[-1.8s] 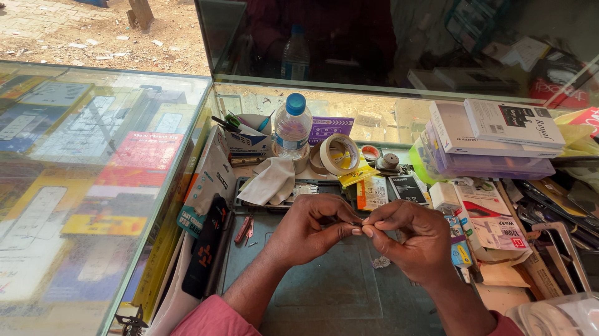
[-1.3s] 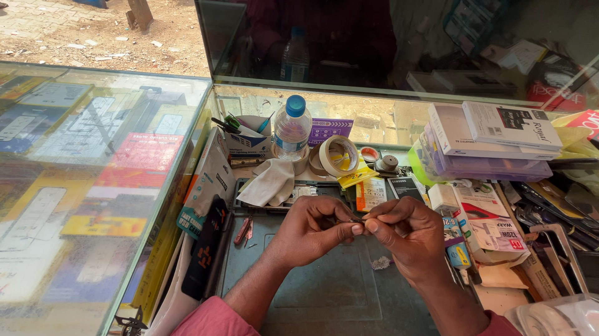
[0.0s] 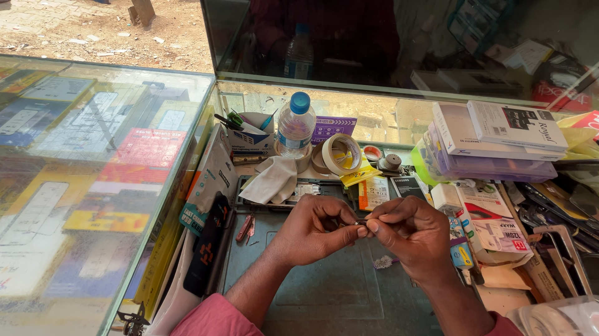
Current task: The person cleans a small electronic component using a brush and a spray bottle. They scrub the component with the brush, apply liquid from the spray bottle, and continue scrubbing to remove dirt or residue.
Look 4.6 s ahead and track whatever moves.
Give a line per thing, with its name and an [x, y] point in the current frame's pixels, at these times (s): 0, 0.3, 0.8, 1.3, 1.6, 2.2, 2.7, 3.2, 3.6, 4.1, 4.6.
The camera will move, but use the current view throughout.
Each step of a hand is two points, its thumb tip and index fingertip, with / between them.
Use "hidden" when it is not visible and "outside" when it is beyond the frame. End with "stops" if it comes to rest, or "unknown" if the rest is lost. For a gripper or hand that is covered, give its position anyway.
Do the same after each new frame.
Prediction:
tiny dark electronic component: [363, 223] [364, 224] [372, 224] [372, 212] [370, 216] [366, 218] [365, 217] [365, 216] [363, 217] stops
left hand: [361, 233]/[356, 233] [362, 233]/[356, 232] [360, 227]/[366, 221] [359, 213]/[373, 206] [362, 222]/[371, 209] [354, 222]/[354, 215] [355, 221]/[356, 212] [355, 221]/[358, 212] [355, 220]/[356, 216] stops
right hand: [377, 226]/[385, 222] [377, 226]/[387, 223] [393, 218]/[403, 212] [393, 214]/[400, 194] [389, 218]/[394, 206] [385, 224]/[390, 215] [382, 224]/[385, 215] [380, 223]/[385, 214] [373, 226]/[377, 218] [376, 228]/[384, 222] [378, 228]/[387, 223]

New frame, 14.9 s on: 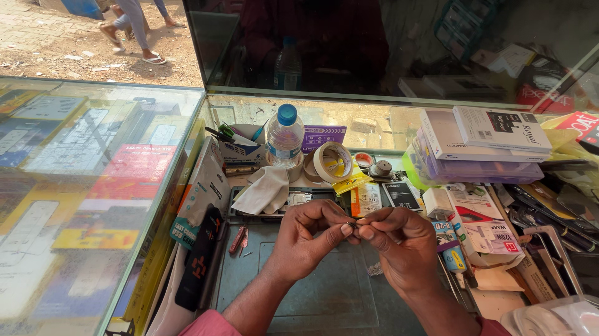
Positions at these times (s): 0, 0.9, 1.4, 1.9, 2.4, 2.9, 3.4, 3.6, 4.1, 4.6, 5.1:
left hand: [348, 228]/[348, 229] [347, 231]/[345, 233] [347, 232]/[344, 234] [347, 230]/[346, 232] [348, 230]/[346, 231] [348, 231]/[346, 224] [348, 225]/[342, 225] [349, 224]/[343, 225] [347, 222]/[345, 224] [349, 224]/[345, 225] [346, 224]/[348, 215]
right hand: [370, 234]/[379, 229] [371, 235]/[380, 231] [370, 235]/[379, 232] [369, 235]/[379, 233] [368, 235]/[379, 232] [366, 236]/[375, 234] [361, 232]/[364, 227] [362, 233]/[366, 229] [363, 235]/[369, 231] [364, 234]/[368, 229] [383, 227]/[392, 221]

